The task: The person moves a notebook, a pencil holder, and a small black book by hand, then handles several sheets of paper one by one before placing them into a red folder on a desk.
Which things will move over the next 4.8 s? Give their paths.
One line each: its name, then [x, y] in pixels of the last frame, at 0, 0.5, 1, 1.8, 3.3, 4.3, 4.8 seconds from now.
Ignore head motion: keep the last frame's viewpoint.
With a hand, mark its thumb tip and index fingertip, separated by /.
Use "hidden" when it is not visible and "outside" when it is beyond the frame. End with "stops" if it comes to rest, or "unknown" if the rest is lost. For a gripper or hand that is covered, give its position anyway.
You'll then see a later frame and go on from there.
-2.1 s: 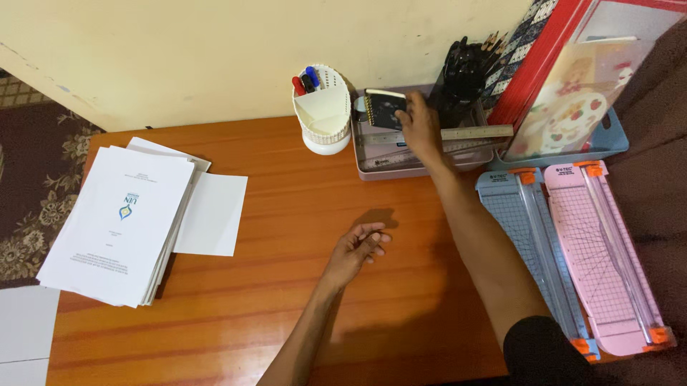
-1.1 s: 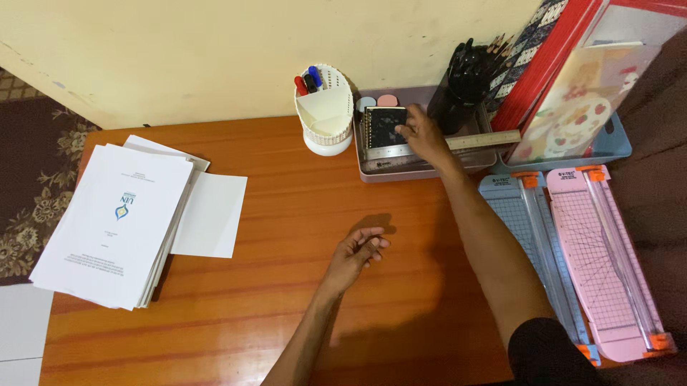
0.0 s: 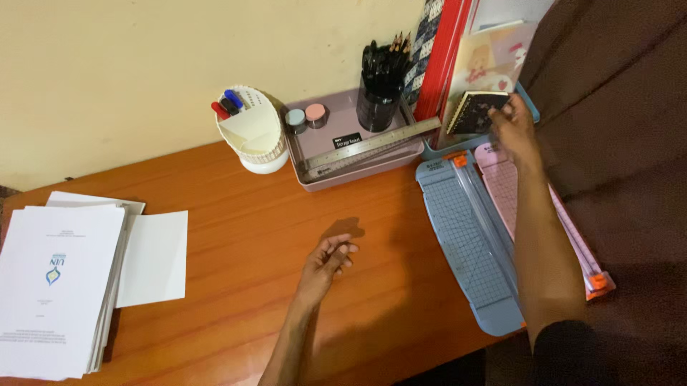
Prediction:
small black spiral notebook: [477, 113] [433, 84] [265, 116] [258, 124] stops
stack of white papers: [62, 289] [62, 289] [62, 289] [62, 289] [62, 283] [101, 298] [194, 319]
cover sheet with logo: [54, 287] [54, 287] [54, 287] [54, 287] [70, 279] [130, 282] [234, 291]
left hand: [343, 248]/[349, 237] [332, 247]/[336, 235] [301, 255]/[305, 244] [292, 254]/[296, 242] [48, 313]/outside [116, 300]/[65, 331] [217, 311]/[170, 336]
right hand: [492, 113]/[496, 96] [447, 93]/[448, 86] [268, 115]/[265, 95] [261, 115]/[261, 109] [219, 291]/[223, 282] [176, 255]/[186, 239] [271, 255]/[281, 245]

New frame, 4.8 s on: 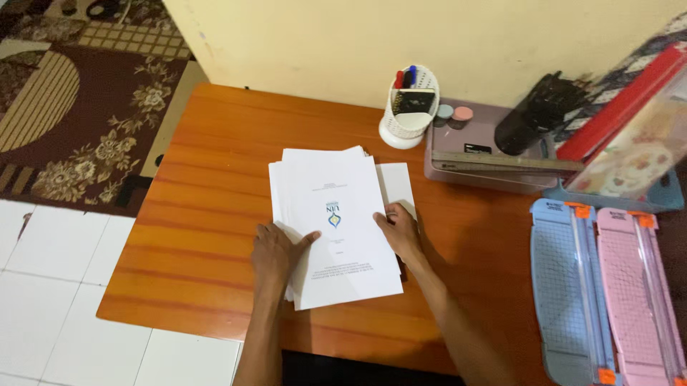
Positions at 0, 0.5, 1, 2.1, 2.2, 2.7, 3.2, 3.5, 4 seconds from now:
cover sheet with logo: [336, 227] [353, 232] [379, 242] [361, 246] [363, 240] [389, 210] [453, 196] [541, 177] [623, 169]
left hand: [321, 235]/[274, 236] [354, 255]/[318, 222] [356, 256]/[335, 229] [315, 230]/[308, 232] [316, 229]/[309, 232] [337, 223]/[334, 225] [411, 203]/[403, 208] [485, 195]/[467, 204] [558, 170]/[540, 169]
right hand: [375, 215]/[383, 211] [389, 227]/[400, 220] [396, 197]/[389, 196] [416, 222]/[431, 204] [413, 226]/[423, 216] [430, 202]/[422, 200] [498, 196]/[489, 183] [589, 181]/[581, 170] [678, 176]/[670, 170]

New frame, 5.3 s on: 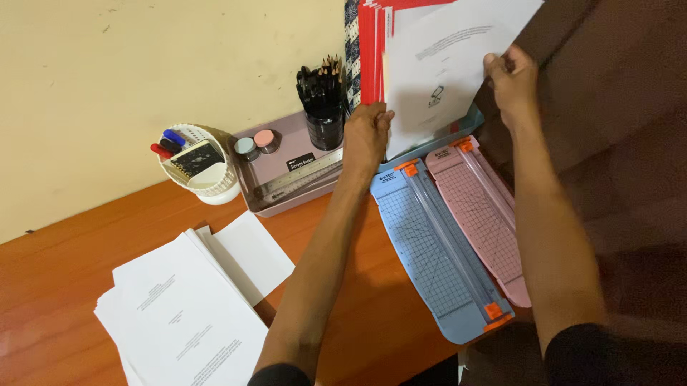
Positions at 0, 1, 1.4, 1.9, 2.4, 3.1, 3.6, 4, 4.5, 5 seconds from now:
cover sheet with logo: [442, 73] [418, 88] [406, 96] stops
title sheet with centered text: [185, 320] [185, 320] [185, 320] [201, 318] [217, 290] [216, 286] [207, 308] [239, 345] [246, 322] [219, 303]
left hand: [389, 114]/[384, 110] [363, 141]/[353, 127] [203, 283]/[195, 271] [212, 334]/[185, 316] [178, 334]/[148, 322] [151, 331]/[132, 319] [142, 348]/[152, 340] [186, 355]/[191, 357] [141, 358]/[146, 356] [126, 349]/[139, 345]
right hand: [487, 56]/[486, 59] [448, 112]/[460, 96] [283, 253]/[282, 244] [232, 302]/[253, 297] [261, 268]/[266, 264] [256, 269]/[256, 271] [268, 282]/[267, 271] [176, 362]/[140, 352] [222, 274]/[224, 272] [236, 255]/[240, 251]

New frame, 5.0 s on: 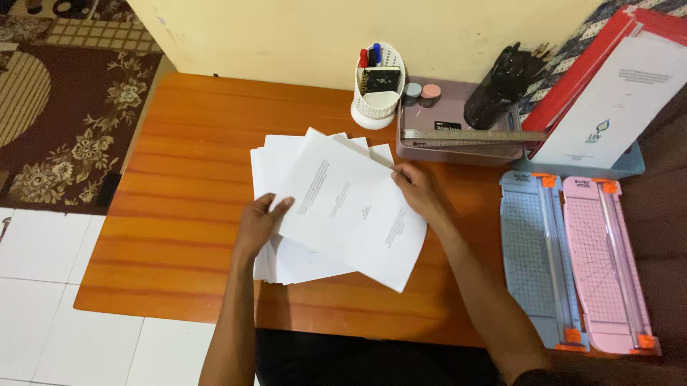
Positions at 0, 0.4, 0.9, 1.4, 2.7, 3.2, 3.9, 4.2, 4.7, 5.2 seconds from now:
title sheet with centered text: [350, 208] [346, 223] [357, 209] [379, 220] [621, 122] [647, 102] [623, 113] stops
printed text sheet: [288, 166] [288, 166] [288, 166] [288, 166] [288, 166] [288, 166] [288, 166] [288, 166] [343, 205] [383, 238]
left hand: [291, 199]/[291, 204] [291, 185]/[287, 191] [312, 198]/[317, 202] [337, 200]/[344, 210] [467, 173]/[467, 171] [438, 192]/[437, 193] [425, 191]/[428, 192] [396, 200]/[396, 191] [362, 222]/[355, 196] [368, 210]/[364, 184]
right hand: [395, 175]/[393, 175] [382, 194]/[382, 190] [395, 185]/[389, 187] [423, 208]/[418, 209] [681, 132]/[671, 134] outside [664, 140]/[666, 136] [589, 141]/[589, 143] [367, 210]/[374, 210] [372, 202]/[372, 196]

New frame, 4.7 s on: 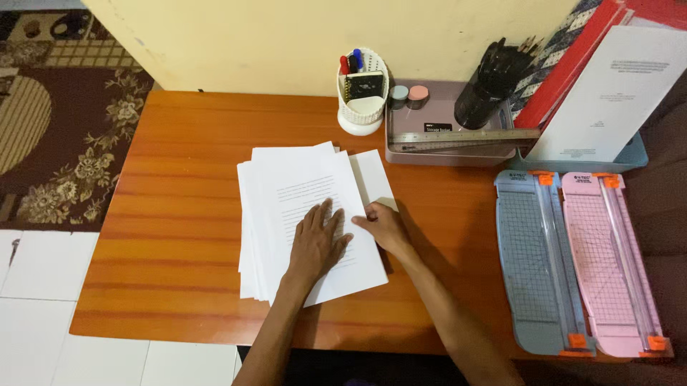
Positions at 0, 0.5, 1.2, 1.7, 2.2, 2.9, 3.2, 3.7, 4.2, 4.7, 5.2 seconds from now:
printed text sheet: [320, 225] [365, 253] [339, 232] [353, 207] [418, 193] [642, 63] [640, 88] [626, 92] stops
printed text sheet: hidden [301, 220] [301, 220] [301, 220] [301, 220] [301, 220] [301, 220] [301, 220] [301, 220] [312, 223] [329, 235]
left hand: [347, 235]/[338, 209] [350, 224]/[343, 198] [296, 204]/[297, 204] [300, 201]/[304, 201] [359, 206]/[362, 204] [365, 211]/[368, 213] [364, 208]/[367, 211] [363, 208]/[366, 210] [350, 215]/[344, 199] [334, 227]/[328, 203] [337, 234]/[329, 210]
right hand: [355, 219]/[363, 218] [357, 212]/[357, 205] [399, 217]/[397, 215] [402, 210]/[398, 206] [468, 182]/[464, 175] outside outside [675, 100]/[677, 89] [520, 142]/[526, 130] [349, 231]/[359, 224] [368, 215]/[372, 217]

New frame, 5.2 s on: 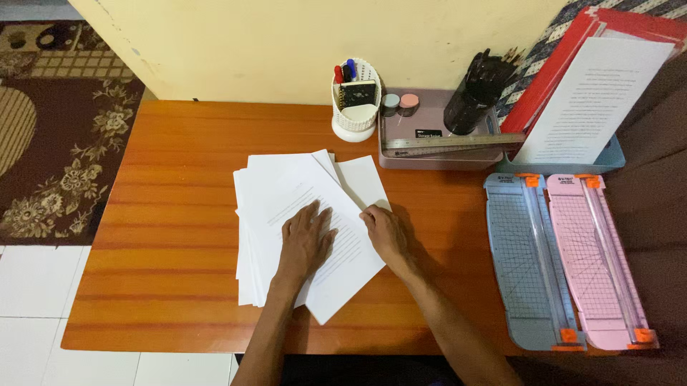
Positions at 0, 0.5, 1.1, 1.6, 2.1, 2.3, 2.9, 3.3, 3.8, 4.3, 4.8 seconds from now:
printed text sheet: [324, 236] [357, 264] [342, 259] [348, 225] [365, 218] [360, 225] [372, 214] [366, 210] [455, 172] [610, 102] [629, 95]
left hand: [333, 233]/[326, 209] [346, 222]/[341, 208] [312, 215]/[309, 211] [299, 204]/[301, 203] [307, 210]/[302, 203] [355, 226]/[343, 195] [338, 229]/[316, 204] [334, 204]/[334, 202] [409, 183]/[404, 186] [535, 109]/[529, 106] [565, 97]/[561, 94]
right hand: [363, 215]/[366, 218] [355, 214]/[357, 210] [397, 227]/[393, 220] [382, 226]/[377, 226] [406, 208]/[396, 210] [394, 209]/[388, 212] [411, 201]/[403, 204] [416, 204]/[410, 205] [511, 174]/[507, 171] [669, 104]/[668, 100] [684, 97]/[683, 94]

